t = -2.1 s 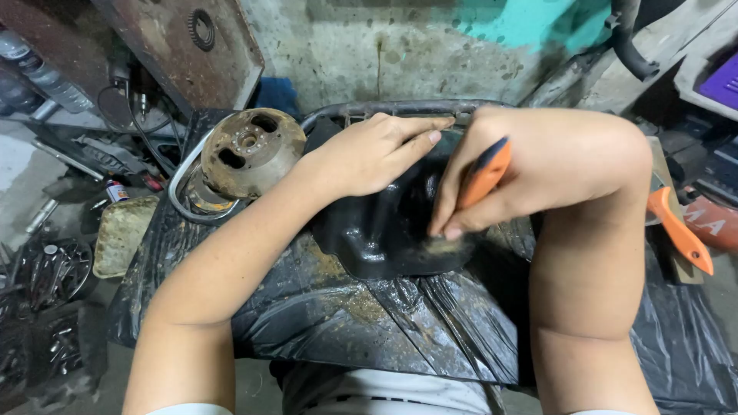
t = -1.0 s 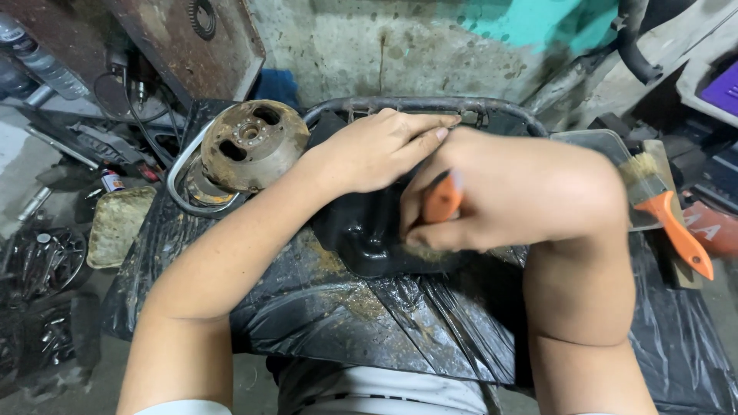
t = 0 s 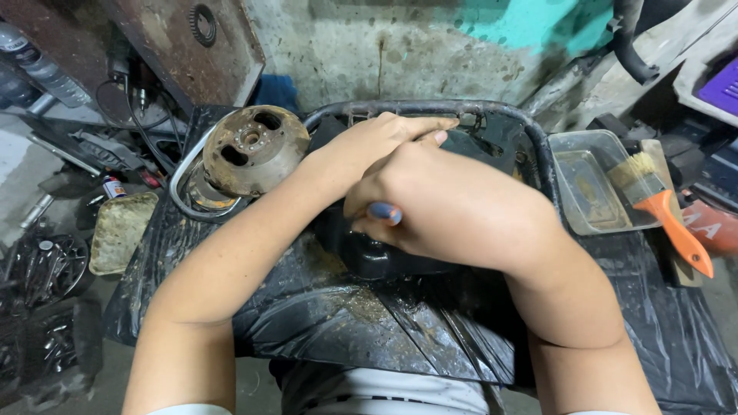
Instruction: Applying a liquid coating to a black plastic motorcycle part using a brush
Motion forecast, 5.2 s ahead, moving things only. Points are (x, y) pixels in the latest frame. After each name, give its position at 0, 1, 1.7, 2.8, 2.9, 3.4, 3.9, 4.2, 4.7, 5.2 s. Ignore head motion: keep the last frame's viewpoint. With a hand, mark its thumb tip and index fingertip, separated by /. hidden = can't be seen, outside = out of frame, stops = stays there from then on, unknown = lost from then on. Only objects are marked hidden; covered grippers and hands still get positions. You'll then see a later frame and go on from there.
black plastic motorcycle cover: (386, 256) (378, 266) (395, 217) (404, 201) (405, 202) (409, 203) stops
orange paintbrush with blue-tipped handle: (378, 213) (361, 224) (415, 168) (551, 119) (553, 114) (408, 89) (390, 124) (439, 112) (391, 109) (444, 128)
left hand: (442, 136)/(458, 125) (444, 137)/(458, 126) (393, 97)/(397, 111) (323, 166)/(306, 149) (325, 173)/(303, 150) (327, 178)/(321, 141) (326, 178)/(331, 129) (327, 177)/(332, 126) (328, 177)/(336, 123) (328, 177)/(342, 110)
right hand: (369, 224)/(374, 235) (356, 237)/(388, 240) (378, 191)/(375, 182) (492, 139)/(492, 129) (481, 129)/(484, 123) (394, 101)/(390, 90) (390, 127)/(390, 132) (439, 107)/(440, 107) (385, 120)/(385, 115) (441, 130)/(436, 134)

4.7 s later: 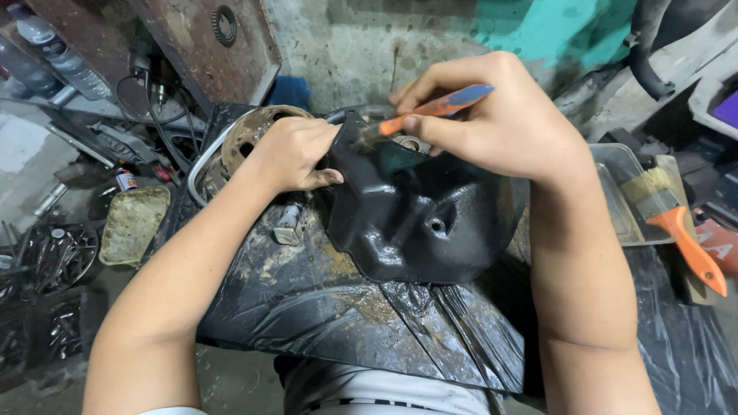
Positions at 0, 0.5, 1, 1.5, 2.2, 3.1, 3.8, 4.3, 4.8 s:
orange paintbrush with blue-tipped handle: (415, 116) (468, 136) (560, 147) (591, 102) (597, 119) (563, 125) (485, 124) (486, 116) (562, 103)
left hand: (346, 180)/(355, 128) (345, 180)/(362, 115) (349, 177)/(333, 148) (351, 149)/(345, 90) (353, 193)/(368, 109) (353, 193)/(366, 109) (344, 212)/(356, 115) (347, 211)/(357, 120) (348, 210)/(359, 121)
right hand: (408, 126)/(408, 121) (465, 138)/(460, 142) (531, 145)/(558, 154) (573, 93)/(575, 103) (585, 108)/(571, 144) (562, 100)/(549, 139) (465, 91)/(463, 132) (474, 68)/(478, 113) (563, 57)/(553, 96)

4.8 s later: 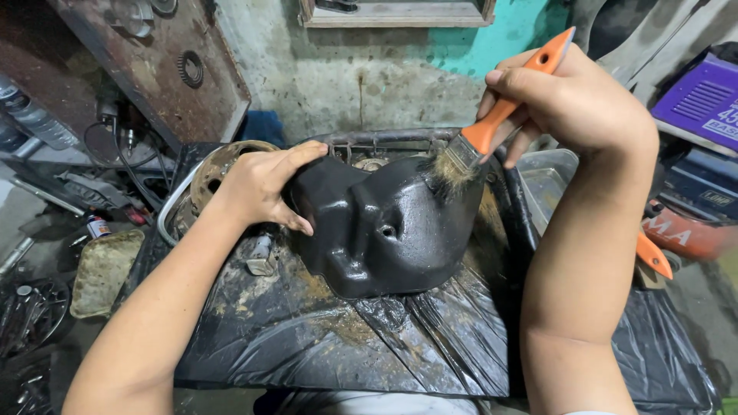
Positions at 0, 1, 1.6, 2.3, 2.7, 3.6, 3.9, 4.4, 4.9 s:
black plastic motorcycle cover: (384, 224) (384, 221) (380, 220) (381, 218) (382, 220) (381, 226) (382, 216) (386, 268) (373, 267)
orange paintbrush with blue-tipped handle: (494, 121) (494, 131) (471, 200) (457, 152) (440, 165) (437, 175) (446, 197) (357, 237) (365, 222)
right hand: (487, 83)/(485, 116) (489, 118)/(493, 144) (444, 207)/(462, 231) (442, 175)/(433, 171) (428, 193)/(423, 191) (430, 189)/(420, 191) (432, 212)/(428, 218) (328, 250)/(365, 261) (342, 233)/(363, 241)

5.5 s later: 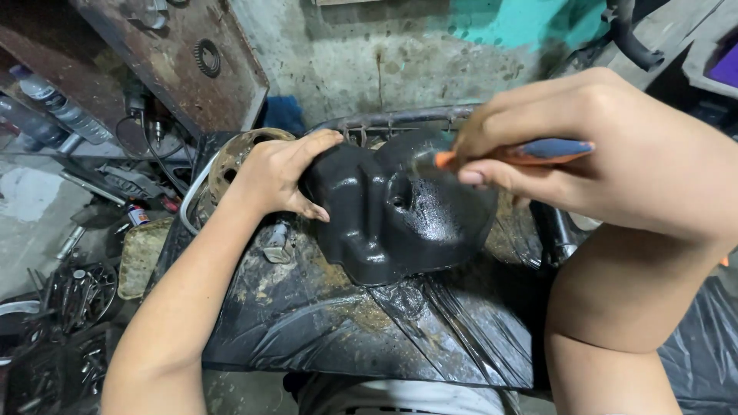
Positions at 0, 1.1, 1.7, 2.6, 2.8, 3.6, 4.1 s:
black plastic motorcycle cover: (399, 205) (398, 167) (400, 219) (401, 203) stops
orange paintbrush with blue-tipped handle: (490, 158) (373, 251) (390, 182) (501, 169) (512, 110) (522, 151) (501, 84)
right hand: (471, 185)/(456, 170) (366, 281)/(371, 284) (366, 210)/(369, 203) (487, 201)/(477, 194) (485, 144)/(476, 141) (517, 171)/(508, 178) (459, 79)/(494, 92)

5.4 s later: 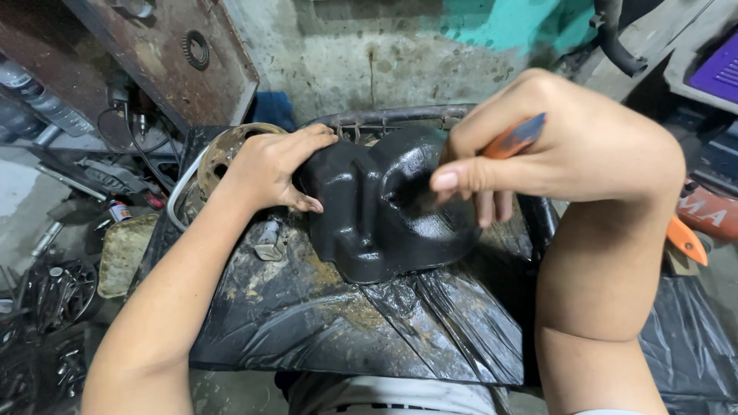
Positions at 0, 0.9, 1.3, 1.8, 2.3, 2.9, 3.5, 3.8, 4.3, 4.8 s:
black plastic motorcycle cover: (392, 202) (393, 204) (393, 205) (394, 206) (396, 199) (401, 186) stops
orange paintbrush with blue-tipped handle: (484, 156) (454, 129) (444, 131) (440, 142) (442, 121) (468, 102) (516, 115) (506, 138) (444, 150) (459, 111)
left hand: (330, 215)/(331, 139) (328, 215)/(331, 138) (331, 211)/(332, 138) (333, 202)/(335, 134) (329, 194)/(337, 135) (333, 210)/(341, 134) stops
right hand: (438, 192)/(483, 205) (395, 145)/(409, 177) (388, 149)/(402, 173) (385, 167)/(398, 188) (381, 134)/(404, 153) (432, 100)/(435, 121) (511, 117)/(516, 141) (494, 140)/(500, 170) (422, 168)/(409, 169) (422, 121)/(435, 142)

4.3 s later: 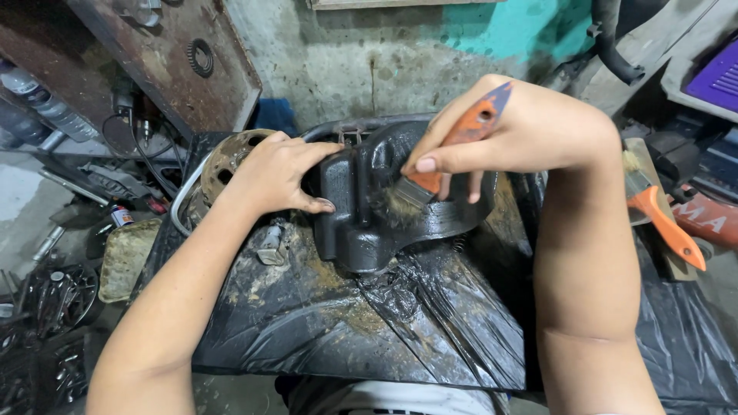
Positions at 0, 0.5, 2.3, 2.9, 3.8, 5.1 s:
black plastic motorcycle cover: (398, 196) (400, 191) (389, 90) (368, 201) (385, 187) (413, 200)
orange paintbrush with blue-tipped handle: (444, 156) (458, 117) (635, 142) (411, 176) (410, 198) (435, 219)
left hand: (336, 213)/(341, 147) (335, 213)/(341, 148) (336, 65)/(330, 60) (375, 144)/(395, 141) (304, 168)/(322, 149) (341, 244)/(341, 247)
right hand: (422, 173)/(410, 174) (423, 127)/(435, 148) (655, 103)/(706, 133) (397, 203)/(389, 196) (397, 203)/(399, 193) (423, 212)/(415, 205)

